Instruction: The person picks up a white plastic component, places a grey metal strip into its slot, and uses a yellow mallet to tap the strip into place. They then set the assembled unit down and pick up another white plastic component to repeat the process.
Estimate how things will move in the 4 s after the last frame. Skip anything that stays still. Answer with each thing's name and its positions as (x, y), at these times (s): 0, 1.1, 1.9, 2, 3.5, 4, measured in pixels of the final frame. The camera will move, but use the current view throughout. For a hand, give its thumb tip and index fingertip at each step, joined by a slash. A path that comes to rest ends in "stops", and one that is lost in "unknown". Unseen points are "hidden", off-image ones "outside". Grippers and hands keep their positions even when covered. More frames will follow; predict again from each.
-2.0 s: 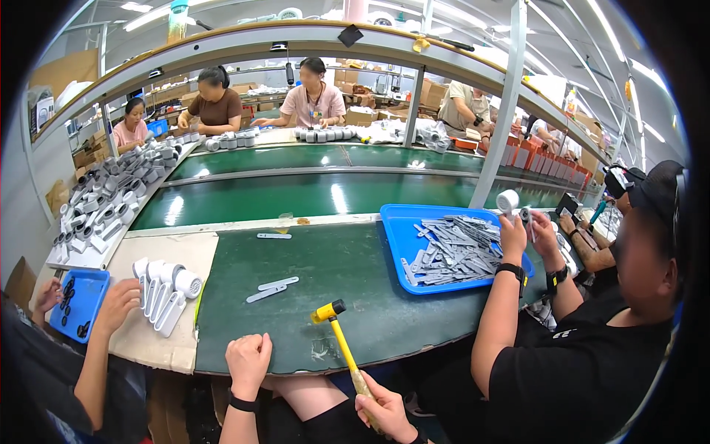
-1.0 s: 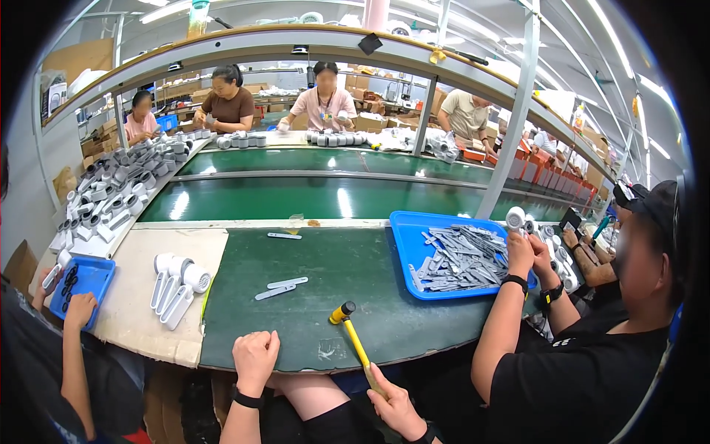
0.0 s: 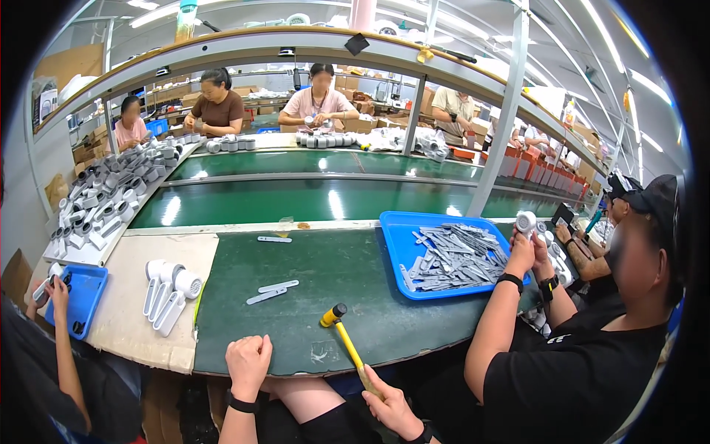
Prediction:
yellow mallet: (349, 346) (348, 348) (343, 345) (346, 346) (368, 345) (375, 332)
white plastic component with handle: (526, 228) (526, 228) (526, 228) (526, 228) (336, 326) (334, 327)
left hand: (266, 340)/(259, 353) (263, 339)/(254, 355) (261, 336)/(253, 347) (259, 336)/(252, 347) (321, 340)/(314, 329) (322, 341)/(318, 330)
right hand: (363, 395)/(368, 364) (361, 395)/(366, 366) (354, 393)/(359, 362) (356, 392)/(362, 362) (399, 393)/(394, 362) (403, 393)/(395, 364)

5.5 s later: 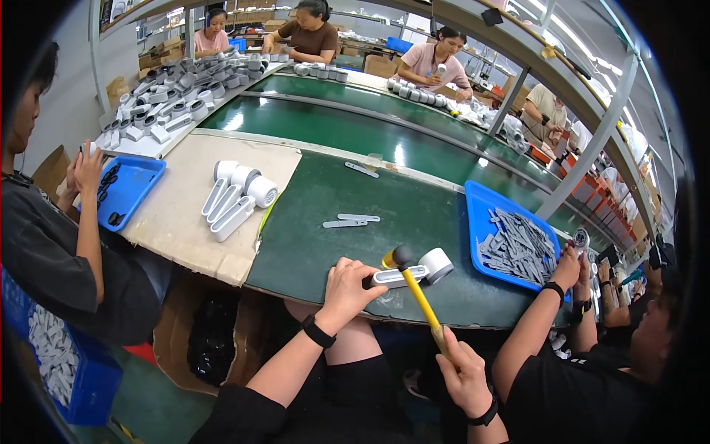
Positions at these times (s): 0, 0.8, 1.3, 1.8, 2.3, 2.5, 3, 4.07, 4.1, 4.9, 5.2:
yellow mallet: (420, 297) (446, 302) (448, 300) (428, 301) (417, 289) (402, 298) (415, 294) (415, 296) (424, 293) (375, 310) (395, 313)
white plastic component with handle: (410, 273) (413, 274) (417, 272) (386, 265) (382, 267) (382, 269) (382, 268) (380, 269) (381, 268) (379, 264) (345, 261)
left hand: (384, 290)/(375, 278) (384, 289)/(379, 276) (385, 289)/(382, 272) (363, 275)/(359, 266) (363, 283)/(355, 273) (362, 282)/(355, 271) (363, 282)/(355, 272) (361, 285)/(352, 274) (361, 285)/(353, 273) (340, 285)/(333, 272) (310, 285)/(302, 270)
right hand: (438, 360)/(444, 327) (456, 359)/(464, 328) (457, 355)/(465, 326) (442, 361)/(449, 330) (433, 350)/(437, 319) (429, 352)/(431, 320) (436, 348)/(440, 317) (430, 354)/(433, 323) (433, 353)/(437, 322) (399, 359)/(403, 329) (406, 367)/(419, 337)

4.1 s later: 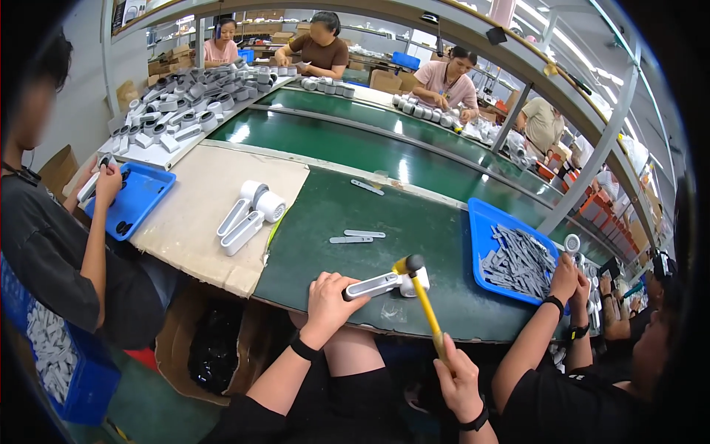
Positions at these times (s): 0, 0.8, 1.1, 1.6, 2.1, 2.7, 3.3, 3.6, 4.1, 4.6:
yellow mallet: (427, 307) (379, 324) (399, 327) (434, 329) (448, 333) (451, 326) (434, 315) (428, 318) (423, 316) (418, 318)
white plastic component with handle: (386, 283) (380, 278) (348, 275) (258, 228) (265, 234) stops
white plastic component with handle: (571, 249) (571, 249) (571, 249) (571, 249) (499, 259) (488, 275) (446, 287) (440, 288) (431, 291) (423, 289)
left hand: (366, 299)/(358, 287) (345, 299)/(339, 286) (316, 298)/(308, 283) (239, 257)/(227, 233) (428, 303)/(426, 283) (409, 288)/(407, 274) (389, 298)/(383, 287) (390, 297)/(385, 287) (379, 303)/(374, 289) (382, 302)/(375, 290)
right hand: (434, 365)/(440, 335) (402, 371)/(406, 342) (408, 379)/(421, 349) (428, 381)/(445, 356) (437, 387)/(457, 362) (444, 382)/(460, 356) (447, 372)/(456, 341) (444, 372)/(449, 342) stops

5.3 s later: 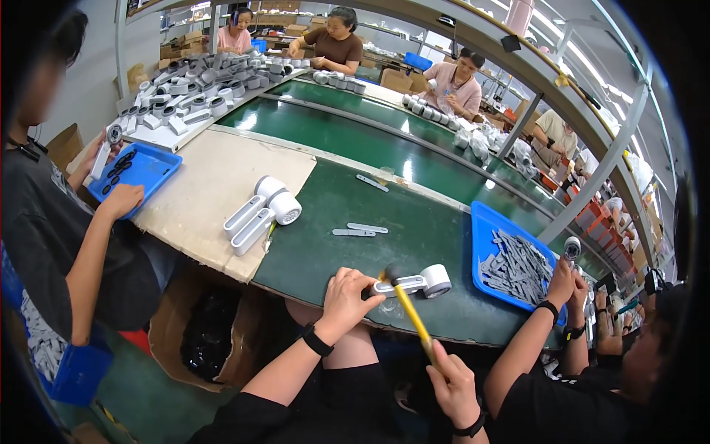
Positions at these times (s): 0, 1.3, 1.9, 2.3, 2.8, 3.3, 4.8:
yellow mallet: (412, 313) (440, 316) (427, 311) (424, 304) (408, 305) (391, 311) (439, 315)
white plastic component with handle: (414, 284) (416, 283) (388, 274) (386, 278) (386, 276) (386, 275) (309, 260)
left hand: (382, 298)/(375, 287) (383, 298)/(380, 280) (365, 290)/(359, 278) (363, 291)/(357, 281) (365, 291)/(357, 282) (365, 292)/(353, 284) (282, 282)/(274, 271)
right hand: (430, 371)/(434, 342) (441, 368)/(455, 340) (435, 371)/(448, 342) (426, 365)/(433, 336) (420, 366)/(426, 335) (414, 368)/(417, 337) (433, 371)/(447, 346)

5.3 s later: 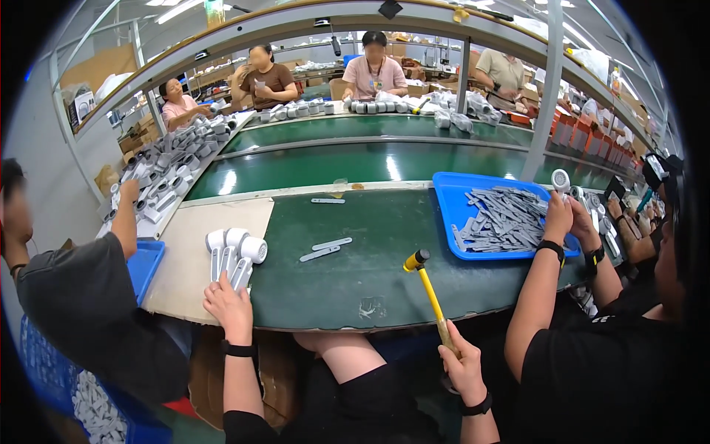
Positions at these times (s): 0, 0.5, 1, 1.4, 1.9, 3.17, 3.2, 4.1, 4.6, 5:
yellow mallet: (432, 296) (433, 264) (434, 245) (432, 249) (434, 249) (436, 239) (435, 241) (453, 241) (454, 241) (416, 292)
white plastic component with blue label: hidden hidden hidden hidden hidden (415, 363) (407, 355) (313, 227) stops
white plastic component with handle: (560, 186) (560, 186) (560, 186) (560, 186) (560, 186) (560, 186) (560, 186) (560, 186) (415, 232) (355, 283)
left hand: (244, 292)/(227, 276) (416, 371)/(417, 363) (330, 315)/(338, 304) (207, 283)/(212, 279) (289, 307)/(296, 302) (403, 383)/(402, 362) (393, 377)/(393, 355) (385, 241)/(375, 212) (407, 259)/(397, 242) (356, 303)/(348, 292)
right hand: (441, 350)/(448, 320) (444, 317)/(450, 286) (438, 291)/(442, 266) (437, 298)/(443, 272) (437, 297)/(442, 272) (433, 289)/(440, 263) (437, 289)/(444, 262) (449, 289)/(456, 263) (448, 289)/(456, 263) (435, 344)/(436, 313)

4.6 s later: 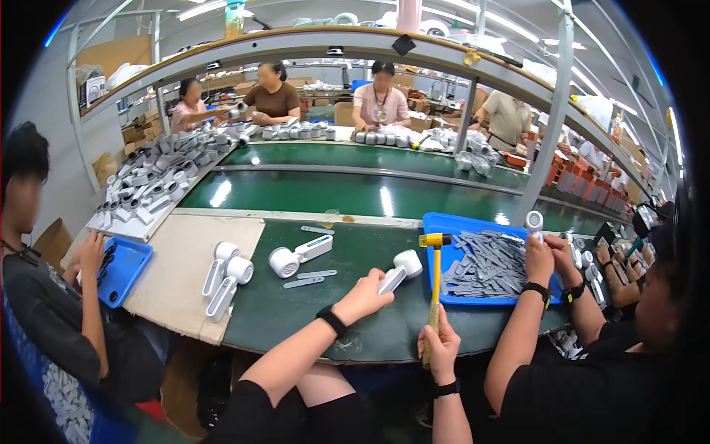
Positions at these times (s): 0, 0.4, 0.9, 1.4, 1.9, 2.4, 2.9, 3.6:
yellow mallet: (436, 283) (393, 329) (368, 344) (370, 339) (349, 347) (347, 350) (372, 344) (387, 337)
white plastic component with handle: (398, 273) (361, 318) (367, 318) (366, 317) (369, 316) (372, 316) (370, 317) (364, 319)
left hand: (388, 295)/(380, 278) (333, 334)/(327, 322) (333, 334)/(326, 323) (327, 337)/(319, 324) stops
right hand: (425, 329)/(436, 304) (407, 380)/(411, 351) (403, 389)/(397, 361) (403, 390)/(396, 360) (391, 392)/(382, 362) (384, 395)/(374, 368) (399, 395)/(393, 366) (409, 389)/(408, 361)

